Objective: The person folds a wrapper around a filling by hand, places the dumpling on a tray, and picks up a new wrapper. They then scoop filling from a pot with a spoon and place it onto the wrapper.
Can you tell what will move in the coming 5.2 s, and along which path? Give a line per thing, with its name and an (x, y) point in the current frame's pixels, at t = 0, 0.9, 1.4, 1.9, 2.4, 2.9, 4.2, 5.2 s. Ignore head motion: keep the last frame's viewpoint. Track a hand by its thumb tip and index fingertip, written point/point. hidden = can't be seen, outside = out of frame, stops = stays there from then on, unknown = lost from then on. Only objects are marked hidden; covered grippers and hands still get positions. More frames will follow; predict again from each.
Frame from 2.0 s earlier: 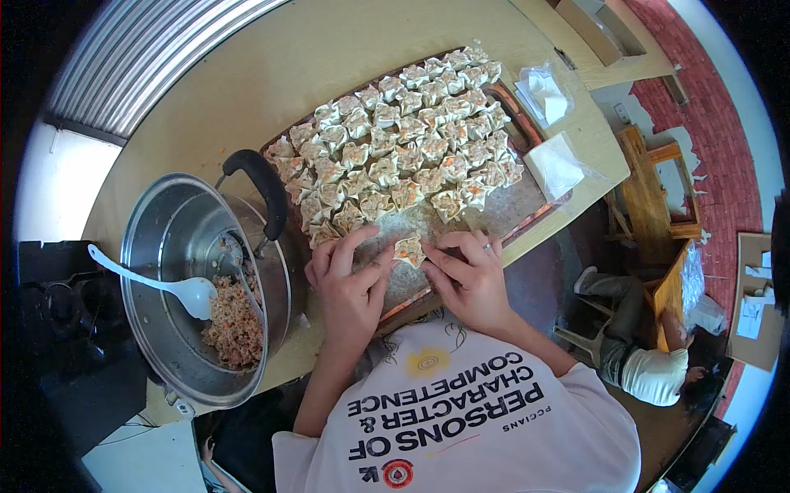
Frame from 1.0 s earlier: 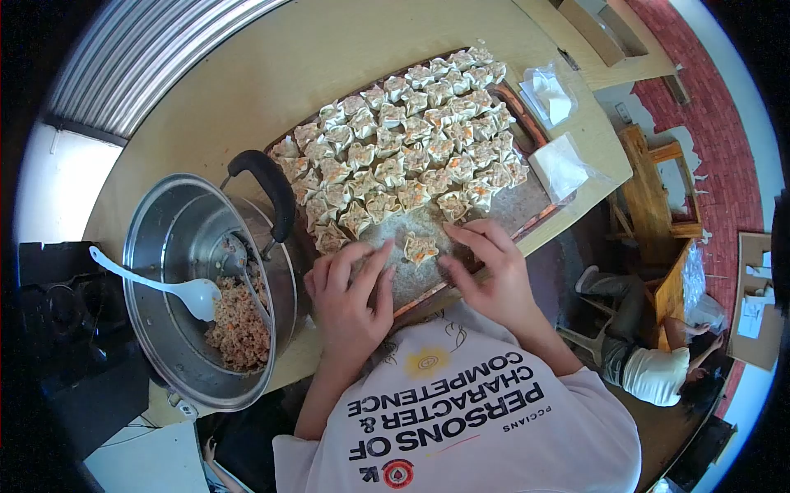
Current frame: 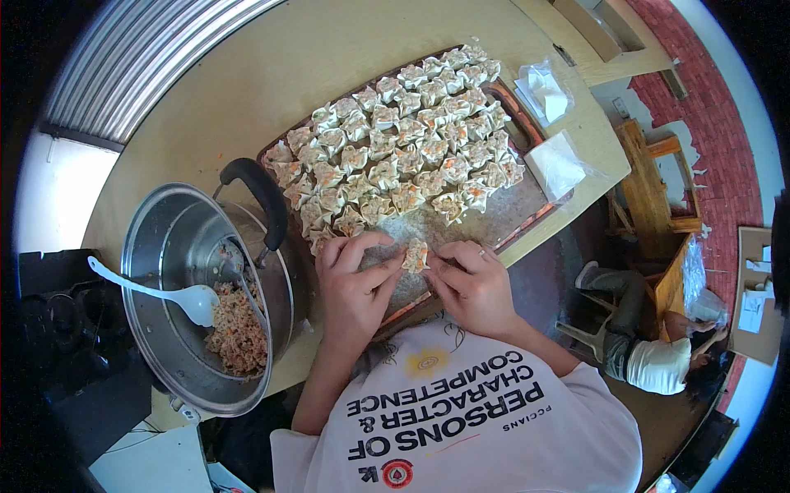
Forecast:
folded dumpling: (416, 256) (419, 240) (426, 225) stops
left hand: (398, 273)/(403, 255) (407, 266)/(400, 249) (417, 253)/(410, 236) (412, 258)/(407, 236) (357, 284)/(354, 279) (366, 289)/(363, 286) stops
right hand: (426, 276)/(428, 261) (442, 253)/(444, 233) (458, 247)/(459, 230) (458, 251)/(462, 235) (453, 260)/(459, 250) (451, 260)/(467, 263) (561, 206)/(573, 183) (564, 200)/(567, 184)

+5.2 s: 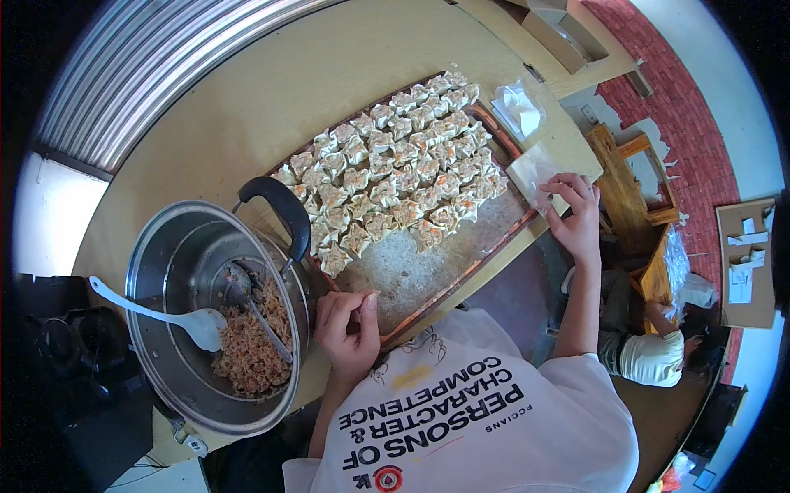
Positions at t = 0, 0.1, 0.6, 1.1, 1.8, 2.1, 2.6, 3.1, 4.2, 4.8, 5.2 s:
small stack of square wrappers: hidden hidden hidden hidden hidden hidden hidden hidden (563, 224) (417, 269) (411, 273)
left hand: (371, 296)/(370, 296) (371, 296)/(370, 296) (371, 296)/(371, 293) (369, 296)/(369, 293) (372, 296)/(372, 292) (372, 296)/(372, 292) (372, 296)/(372, 292) (366, 293)/(367, 295) (373, 298)/(374, 293) (414, 300)/(400, 242) (409, 299)/(386, 237)
right hand: (545, 204)/(547, 189) (545, 204)/(547, 191) (545, 207)/(546, 198) (551, 202)/(550, 193) (566, 200)/(568, 193) (571, 197)/(575, 192) (573, 193)/(580, 192) (572, 203)/(582, 203) (576, 236)/(577, 225) (431, 281)/(443, 255) (428, 283)/(437, 247)

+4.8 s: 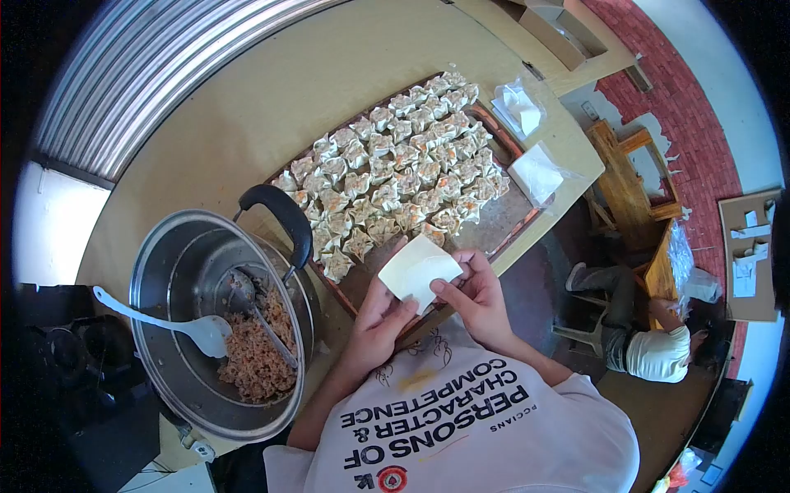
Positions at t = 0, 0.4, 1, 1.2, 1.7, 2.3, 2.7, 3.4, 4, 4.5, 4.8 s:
small stack of square wrappers: (420, 272) (412, 277) (410, 281) (431, 286) (430, 284) (426, 283) (429, 284) (429, 285) (429, 280) (508, 239) (510, 221)
crumpled wrapper scrap: hidden hidden (420, 288) (444, 231) (549, 98) (532, 112) (530, 110) stops
left hand: (418, 303)/(402, 245) (413, 302)/(389, 241) (417, 311)/(384, 243) (417, 310)/(382, 240) (418, 313)/(403, 248) (415, 311)/(402, 248) (417, 309)/(405, 250) (413, 301)/(397, 244) (412, 299)/(398, 245) (430, 319)/(420, 253) (430, 326)/(426, 266)
right hand: (434, 284)/(446, 258) (431, 287)/(439, 250) (421, 295)/(413, 281) (455, 242)/(454, 234) (548, 98)/(544, 87) (525, 123)/(518, 103) (493, 57)/(525, 27) (497, 51)/(504, 38) (452, 280)/(448, 247) (522, 245)/(518, 233) (527, 225)/(524, 217)

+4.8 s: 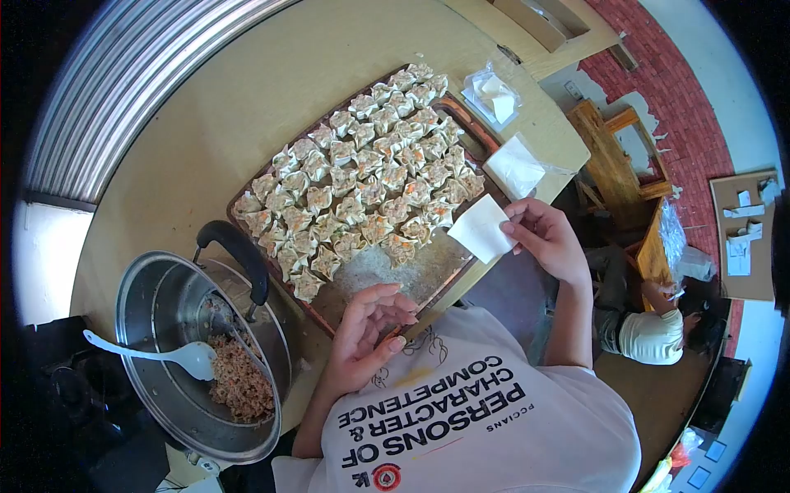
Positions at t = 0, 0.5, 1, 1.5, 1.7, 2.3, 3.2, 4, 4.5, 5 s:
single square wrapper: hidden hidden hidden hidden hidden (485, 229) (382, 322) (369, 311) (364, 309) (370, 303)
left hand: (402, 344)/(394, 283) (407, 349)/(402, 296) (400, 355)/(407, 322) (396, 354)/(403, 323) (397, 354)/(403, 326) (397, 355)/(403, 327) (355, 375)/(344, 364) (348, 344)/(342, 340) (350, 339)/(341, 338) (355, 339)/(346, 335)
right hand: (504, 227)/(500, 219) (478, 66)/(454, 57) (476, 282)/(444, 282) (495, 248)/(518, 228) (491, 246)/(514, 225) (497, 241)/(511, 221) (397, 298)/(394, 290) (377, 286)/(370, 277) (372, 288)/(369, 281) (435, 269)/(445, 259)

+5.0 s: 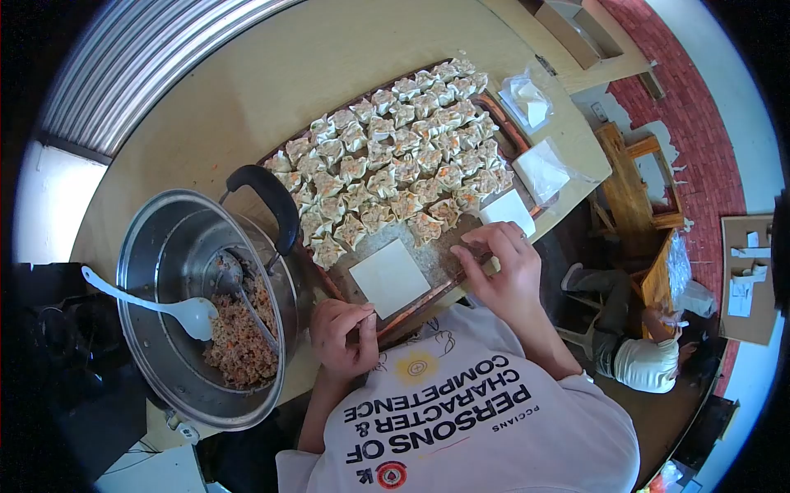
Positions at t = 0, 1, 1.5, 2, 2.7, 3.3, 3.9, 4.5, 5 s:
right hand: (459, 252)/(471, 243) (507, 202)/(522, 173) (510, 191)/(518, 166) (503, 198)/(516, 173) (490, 194)/(501, 180) (494, 203)/(504, 183) (492, 192)/(509, 181) (472, 217)/(483, 191) (476, 212)/(484, 189)

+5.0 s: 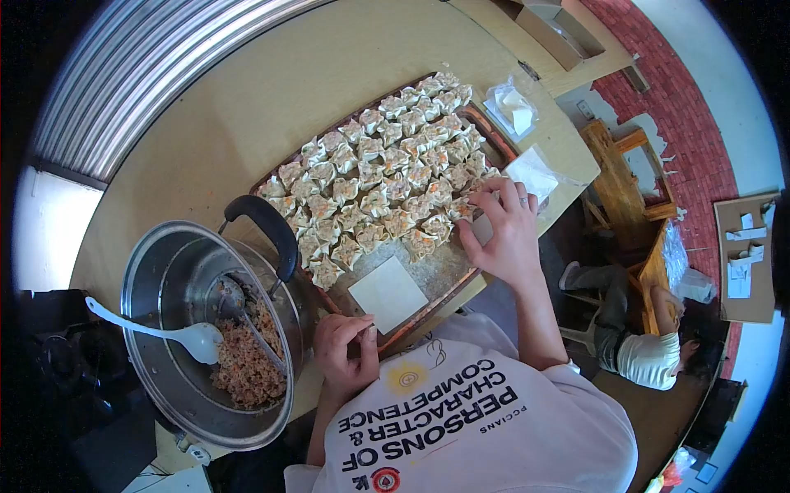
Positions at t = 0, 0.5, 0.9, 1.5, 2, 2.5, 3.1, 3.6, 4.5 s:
left hand: (371, 327)/(366, 318) (371, 327)/(366, 318) (372, 327)/(368, 318) (372, 327)/(366, 318) (372, 328)/(370, 318) (374, 328)/(369, 318) (368, 337)/(364, 310) (386, 347)/(374, 311) (389, 343)/(373, 316)
right hand: (467, 225)/(474, 201) (465, 239)/(471, 210) (445, 244)/(454, 219) (454, 234)/(467, 212) (414, 257)/(430, 233) (425, 254)/(435, 227) (408, 311)/(403, 283) (264, 356)/(252, 355) (282, 372)/(278, 363)

